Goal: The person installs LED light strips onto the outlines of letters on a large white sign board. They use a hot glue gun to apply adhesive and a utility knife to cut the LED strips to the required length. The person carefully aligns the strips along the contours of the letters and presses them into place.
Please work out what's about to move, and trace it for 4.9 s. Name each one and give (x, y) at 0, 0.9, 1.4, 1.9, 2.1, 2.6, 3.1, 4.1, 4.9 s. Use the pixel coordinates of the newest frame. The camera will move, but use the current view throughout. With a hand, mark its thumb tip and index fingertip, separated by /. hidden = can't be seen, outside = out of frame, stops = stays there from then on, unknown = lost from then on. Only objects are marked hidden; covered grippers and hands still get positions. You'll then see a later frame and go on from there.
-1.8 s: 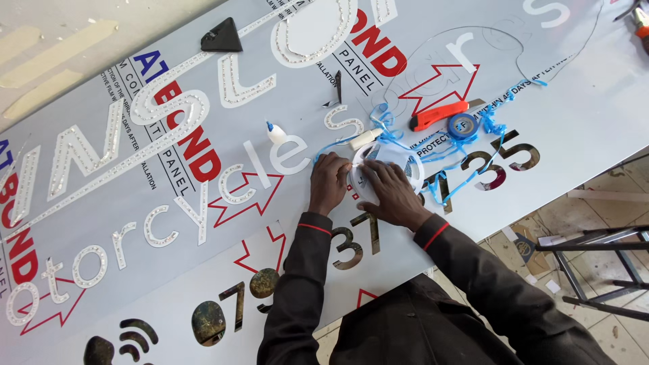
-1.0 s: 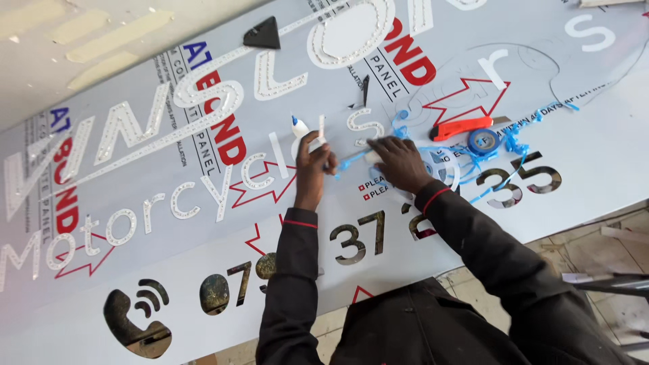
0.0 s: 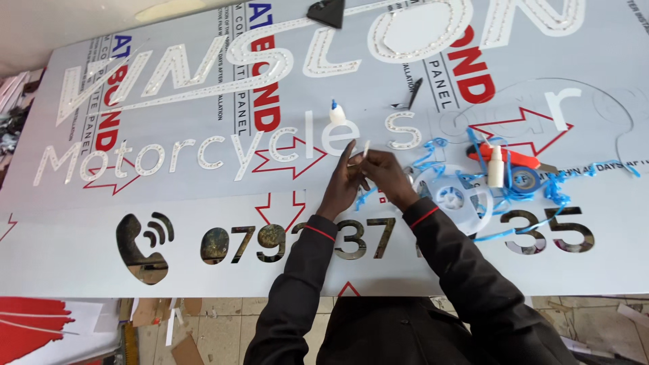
white LED strip: (364, 152) (278, 124) (299, 121) (309, 126) (309, 126) (309, 123) (309, 122) (311, 126) (308, 128)
left hand: (362, 173)/(352, 140) (271, 117)/(274, 118) (296, 119)/(297, 120) (307, 107)/(310, 105) (307, 109)/(309, 108) (306, 109)/(305, 106) (307, 111)/(305, 106) (311, 113)/(307, 109) (311, 124)/(307, 114)
right hand: (356, 160)/(349, 165) (348, 178)/(335, 176) (301, 130)/(300, 136) (304, 123)/(301, 130) (305, 125)/(303, 132) (307, 124)/(305, 130) (307, 124)/(304, 130) (314, 145)/(311, 143) (308, 152)/(308, 144)

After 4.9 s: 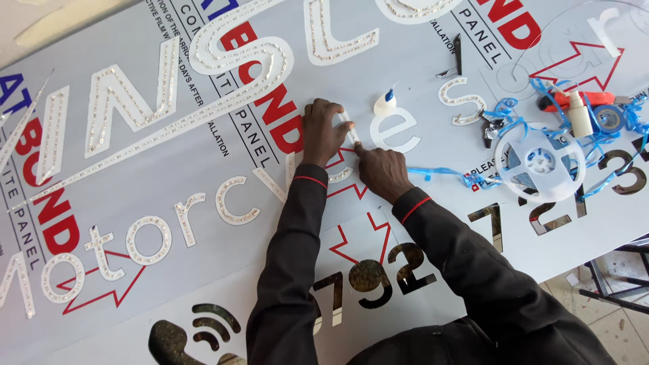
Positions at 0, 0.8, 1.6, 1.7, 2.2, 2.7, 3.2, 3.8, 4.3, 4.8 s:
white LED strip: (351, 131) (358, 141) (367, 164) (371, 164) (362, 159) (369, 164) stops
orange utility knife: (578, 99) (578, 99) (578, 99) (578, 99) (588, 98) (568, 85) (542, 132) (401, 162) (575, 115) (401, 165)
left hand: (349, 124)/(342, 113) (361, 148)/(352, 120) (375, 173)/(365, 156) (375, 171)/(364, 155) (371, 169)/(366, 161) (372, 173)/(361, 165) (371, 172)/(366, 167) (368, 175)/(365, 169) stops
right hand: (365, 160)/(358, 150) (381, 174)/(375, 167) (386, 182)/(378, 167) (390, 189)/(382, 170) (566, 109)/(573, 85) (568, 109)/(583, 90) (552, 150)/(530, 120) (418, 172)/(410, 165) (595, 128)/(594, 118) (422, 178)/(401, 161)

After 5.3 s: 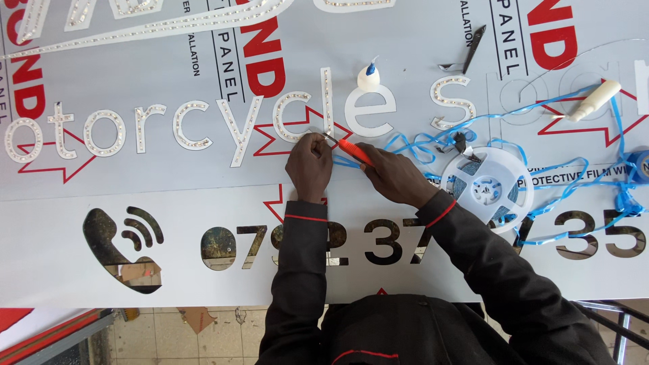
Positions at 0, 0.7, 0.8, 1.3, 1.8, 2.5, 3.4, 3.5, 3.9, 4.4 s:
white LED strip: (330, 136) (329, 136) (329, 136) (330, 136) (329, 137) (329, 136) (320, 139) (319, 141) (318, 154) (326, 177)
orange utility knife: (354, 151) (354, 152) (354, 152) (353, 152) (351, 153) (349, 153) (373, 165) (386, 180) (392, 194) (388, 181)
left hand: (323, 145)/(324, 140) (322, 143)/(324, 139) (322, 144)/(324, 139) (321, 143)/(324, 139) (320, 142)/(323, 137) (320, 143)/(324, 139) (316, 139)/(318, 137) (315, 138)/(317, 137) (320, 153)/(320, 150) (325, 183)/(329, 145)
right hand: (367, 165)/(354, 149) (367, 166)/(354, 150) (367, 166)/(355, 151) (366, 167)/(354, 150) (363, 167)/(353, 152) (361, 170)/(352, 154) (380, 179)/(372, 156) (393, 190)/(383, 166) (398, 209)/(389, 185) (394, 193)/(392, 167)

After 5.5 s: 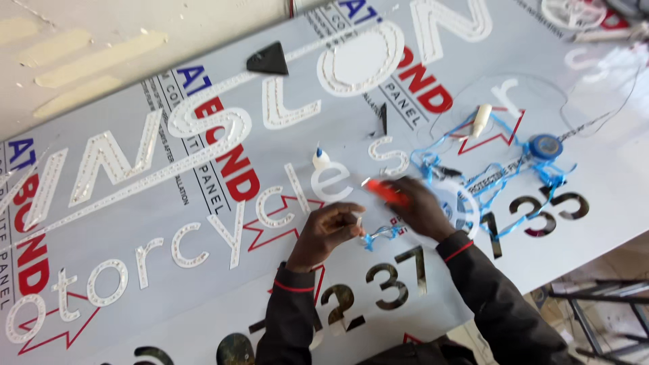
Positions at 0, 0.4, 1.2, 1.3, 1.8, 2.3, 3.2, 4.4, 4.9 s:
white LED strip: (359, 221) (355, 207) (398, 179) (397, 172) (319, 172) (319, 180) (326, 179) (335, 177) (360, 165)
orange utility knife: (387, 193) (474, 155) stops
small glue bottle with blue nozzle: (320, 159) (320, 159) (327, 138) (332, 131) stops
tangled blue backing ribbon: (383, 233) (367, 235) (412, 146) stops
left hand: (361, 231)/(365, 211) (357, 200)/(357, 196) (336, 141)/(327, 129) (339, 137)/(328, 119) (315, 172)/(313, 167) (316, 179)/(313, 176) (318, 185)/(323, 182) (340, 195)/(327, 177) (345, 192)/(332, 179)
right hand: (385, 203)/(383, 182) (374, 194)/(369, 181) (406, 182)/(398, 182) (404, 174)/(397, 175) (329, 174)/(331, 176) (327, 180)/(329, 182) (329, 174)/(339, 176) (342, 171)/(347, 174) (394, 150)/(402, 156)

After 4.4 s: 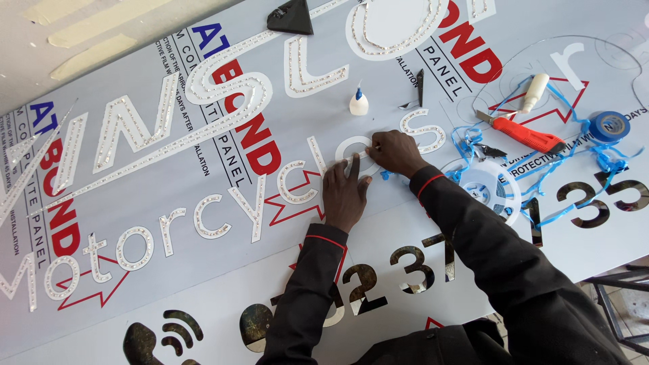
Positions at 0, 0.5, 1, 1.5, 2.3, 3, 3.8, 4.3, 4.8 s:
white LED strip: (363, 155) (392, 143) (377, 150) (379, 148) (370, 146) (366, 148) (394, 128) (368, 133) (369, 133)
left hand: (369, 176)/(355, 156) (374, 173)/(360, 158) (365, 151)/(357, 153) (369, 150)/(370, 149) (370, 150)/(369, 141) (369, 152)/(363, 142) (388, 135)/(392, 123) (360, 131)/(363, 128) (361, 130)/(365, 131)
right hand: (371, 149)/(377, 152) (432, 127)/(440, 133) (386, 152)/(380, 139) (392, 150)/(388, 143) (377, 143)/(374, 144) (375, 145)/(372, 143) (410, 126)/(405, 123) (378, 150)/(371, 146) (383, 159)/(370, 149)

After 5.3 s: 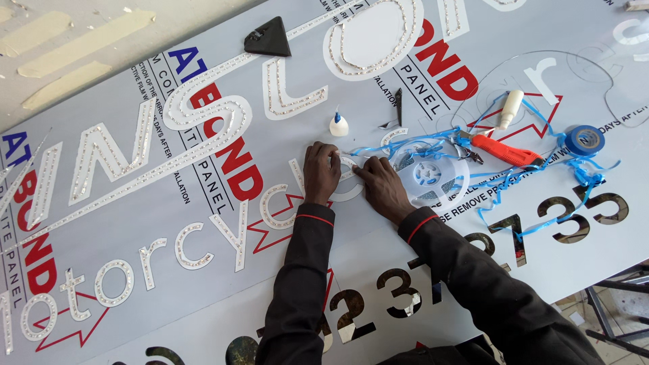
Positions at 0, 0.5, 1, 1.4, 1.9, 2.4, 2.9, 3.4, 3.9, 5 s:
white plastic LED strip reel: (428, 173) (428, 173) (428, 173) (428, 173) (428, 173) (453, 174) (467, 128) (398, 132) (334, 137) (253, 206)
white LED strip: (348, 160) (346, 158) (343, 155) (340, 157) (340, 157) (362, 165) (348, 158) (345, 170) (332, 181) (317, 200)
left hand: (333, 154)/(337, 152) (335, 155)/(337, 153) (336, 154)/(336, 154) (334, 158)/(334, 158) (335, 160)/(333, 161) (335, 162)/(334, 161) (336, 160)/(336, 158) (350, 146)/(334, 123) (310, 133)/(306, 127) (254, 202)/(241, 176)
right hand: (366, 177)/(355, 172) (366, 177)/(352, 166) (364, 181)/(349, 166) (363, 182)/(346, 163) (363, 180)/(344, 160) (401, 177)/(394, 173) (492, 150)/(482, 139) (434, 153)/(414, 153) (360, 188)/(362, 139) (308, 199)/(292, 160)

